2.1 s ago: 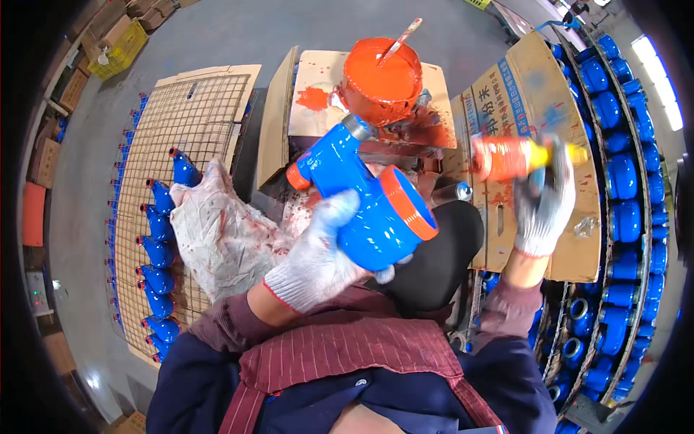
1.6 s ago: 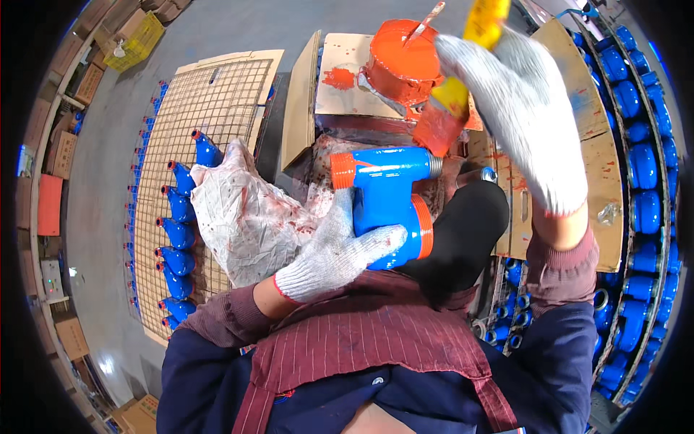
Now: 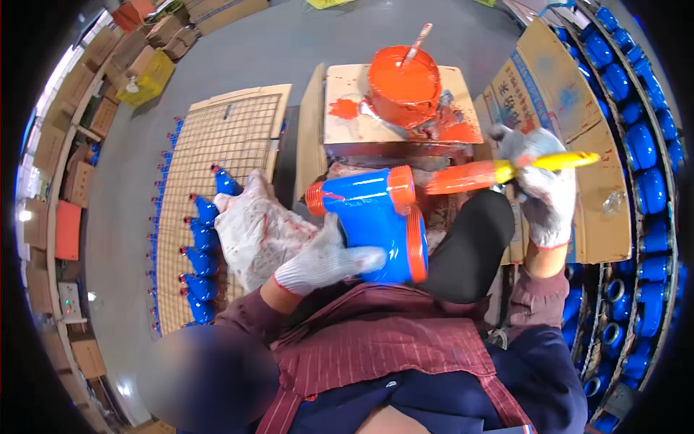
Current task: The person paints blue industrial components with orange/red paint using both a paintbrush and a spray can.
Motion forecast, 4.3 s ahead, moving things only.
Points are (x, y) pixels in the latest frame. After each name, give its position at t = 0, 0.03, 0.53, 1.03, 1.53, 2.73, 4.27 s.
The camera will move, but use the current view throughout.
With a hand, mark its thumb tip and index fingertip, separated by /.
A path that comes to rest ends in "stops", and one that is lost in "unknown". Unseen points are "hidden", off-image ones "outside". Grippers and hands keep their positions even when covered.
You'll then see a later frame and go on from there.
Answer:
blue pipe fitting with threaded ends: (374, 220) (364, 217) (334, 210) (352, 177) (312, 151) (208, 179) (239, 167)
yellow-handled paintbrush: (505, 170) (509, 175) (473, 237) (472, 166) (405, 214) (330, 158) (259, 188)
paint-stained white rag: (260, 233) (260, 233) (260, 233) (260, 233) (260, 233) (290, 224) (257, 227)
left hand: (372, 252)/(384, 225) (374, 249)/(373, 214) (333, 228)/(317, 180) (311, 171)/(351, 163) (280, 157)/(312, 140) (232, 187)/(200, 172) (219, 191)/(225, 177)
right hand: (521, 171)/(516, 157) (525, 173)/(520, 161) (464, 253)/(473, 237) (475, 173)/(475, 154) (404, 229)/(414, 211) (307, 214)/(330, 172) (248, 236)/(241, 227)

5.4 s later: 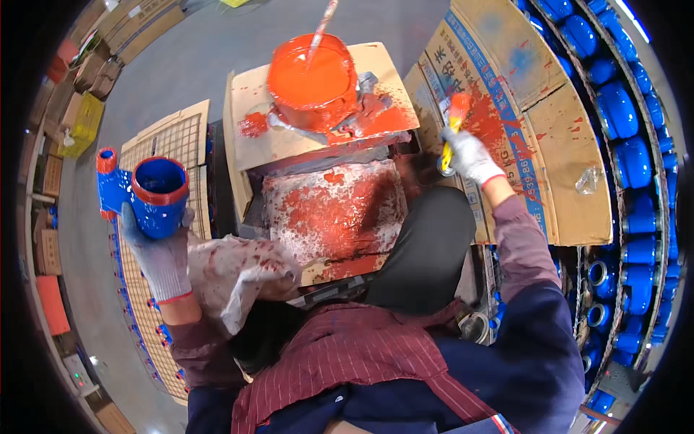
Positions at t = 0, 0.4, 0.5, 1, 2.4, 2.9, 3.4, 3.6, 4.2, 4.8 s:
blue pipe fitting with threaded ends: (146, 193) (190, 174) (187, 181) (164, 195) (172, 196) (183, 185) (180, 192) (179, 195) (146, 215) (128, 237)
yellow-handled paintbrush: (452, 132) (447, 151) (449, 144) (385, 216) (267, 207) (484, 119) (460, 143) (401, 147) (241, 231) (251, 148)
silver spray can: (439, 169) (439, 169) (428, 173) (272, 384) (250, 268) (448, 145) (435, 177) (437, 168) stops
left hand: (124, 207)/(141, 183) (177, 192)/(188, 162) (153, 193)/(189, 160) (152, 212)/(173, 169) (144, 215)/(171, 178) (147, 207)/(181, 169) (142, 219)/(177, 178) (143, 217)/(175, 174) (127, 245)/(145, 200) (110, 258)/(123, 214)
right hand: (454, 149)/(447, 137) (446, 175)/(442, 157) (452, 173)/(446, 155) (406, 330)/(405, 245) (251, 271)/(224, 217) (451, 149)/(463, 114) (446, 147)/(443, 144) (409, 181)/(393, 147) (254, 271)/(226, 255) (276, 186)/(259, 176)

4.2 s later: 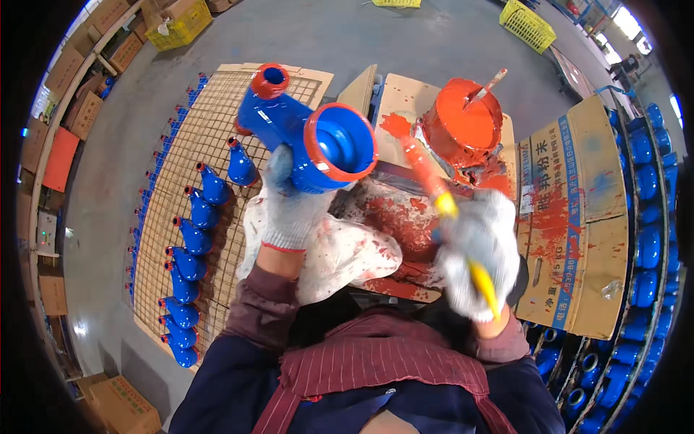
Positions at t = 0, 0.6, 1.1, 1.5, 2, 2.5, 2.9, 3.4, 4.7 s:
blue pipe fitting with threaded ends: (309, 136) (257, 141) (255, 143) (189, 213) (187, 210) (262, 223) (441, 222) (398, 227) (437, 226)
yellow-handled paintbrush: (450, 212) (396, 144) stops
paint-stained white rag: (334, 252) (334, 252) (334, 252) (334, 252) (314, 236) (453, 235) (554, 336) (521, 273) (512, 279)
left hand: (271, 148)/(308, 122) (227, 146)/(259, 117) (219, 159)/(264, 118) (193, 236)/(196, 175) (144, 248)/(185, 190) (321, 236)/(283, 182) (458, 264)/(456, 189) (379, 210)/(393, 201) (452, 263)/(423, 218)
right hand: (430, 247)/(436, 223) (408, 187)/(399, 170) (410, 274)/(385, 264) (338, 171)/(333, 155) (293, 165)/(298, 166) (596, 279)/(584, 237) unknown

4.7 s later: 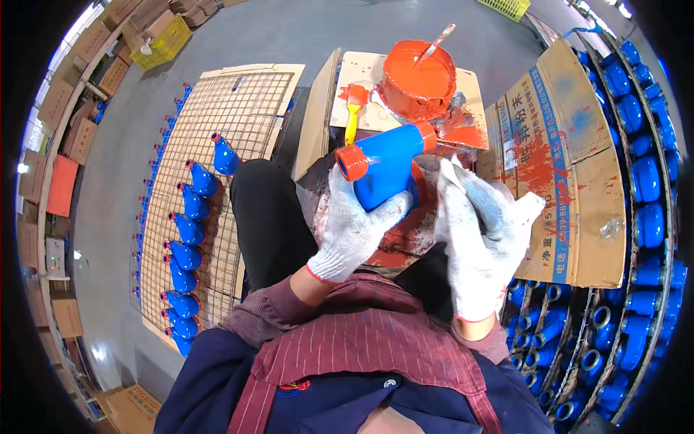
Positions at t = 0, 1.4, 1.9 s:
blue pipe fitting with threaded ends: (384, 165) (290, 157) (205, 280)
paint-stained white rag: (483, 217) (498, 236) (538, 216)
left hand: (405, 201)/(370, 161) (301, 183)/(277, 148) (217, 280)/(204, 285)
right hand: (450, 196)/(456, 172) (529, 216)/(553, 193) (548, 181)/(548, 163)

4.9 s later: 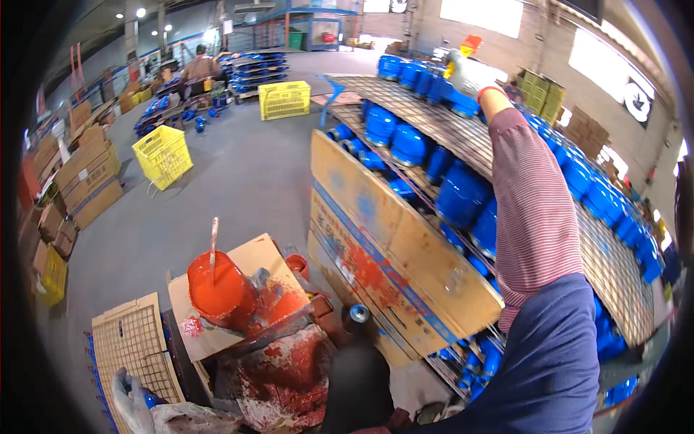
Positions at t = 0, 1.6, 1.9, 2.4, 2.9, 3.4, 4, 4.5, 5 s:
blue pipe fitting with threaded ends: (463, 101) (177, 398) (185, 399) (198, 415) (223, 410) (230, 394) outside (128, 401) (188, 384)
yellow-handled paintbrush: (463, 54) (219, 314) (234, 294) (254, 352) (239, 384) (250, 379) (242, 395) (224, 293) (274, 274)
left hand: (133, 383)/(125, 373) (169, 416)/(185, 389) (184, 409)/(186, 390) (199, 425)/(177, 406) (220, 425)/(200, 402) (225, 405)/(233, 394) (231, 433)/(259, 427) (108, 402)/(129, 363) (211, 404)/(186, 379)
right hand: (449, 70)/(445, 62) (239, 303)/(237, 291) (242, 286)/(248, 280) (272, 309)/(263, 318) (256, 357)/(246, 356) (262, 393)/(260, 373) (265, 405)/(263, 383) (232, 283)/(235, 281) (285, 253)/(286, 259)

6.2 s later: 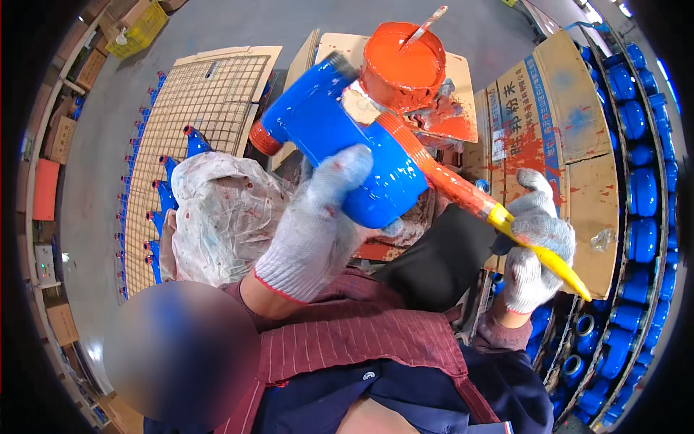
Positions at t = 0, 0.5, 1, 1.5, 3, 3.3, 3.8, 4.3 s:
blue pipe fitting with threaded ends: (345, 146) (369, 184) (365, 209) (379, 225) (282, 179) (308, 179) (278, 112) (173, 104)
yellow-handled paintbrush: (499, 217) (557, 173) (433, 98) (465, 218) (531, 232) (506, 227) (389, 272) (395, 70)
left hand: (368, 163)/(379, 142) (337, 168)/(394, 172) (374, 245)/(352, 188) (364, 214)/(398, 220) (269, 215)/(281, 145) (268, 178)/(306, 147) (217, 124)/(269, 88) (180, 109)/(187, 86)
right hand: (512, 250)/(516, 227) (591, 167)/(575, 157) (424, 48)/(420, 53) (450, 246)/(468, 228) (557, 235)/(545, 223) (529, 241)/(528, 196) (373, 302)/(397, 266) (430, 61)/(422, 42)

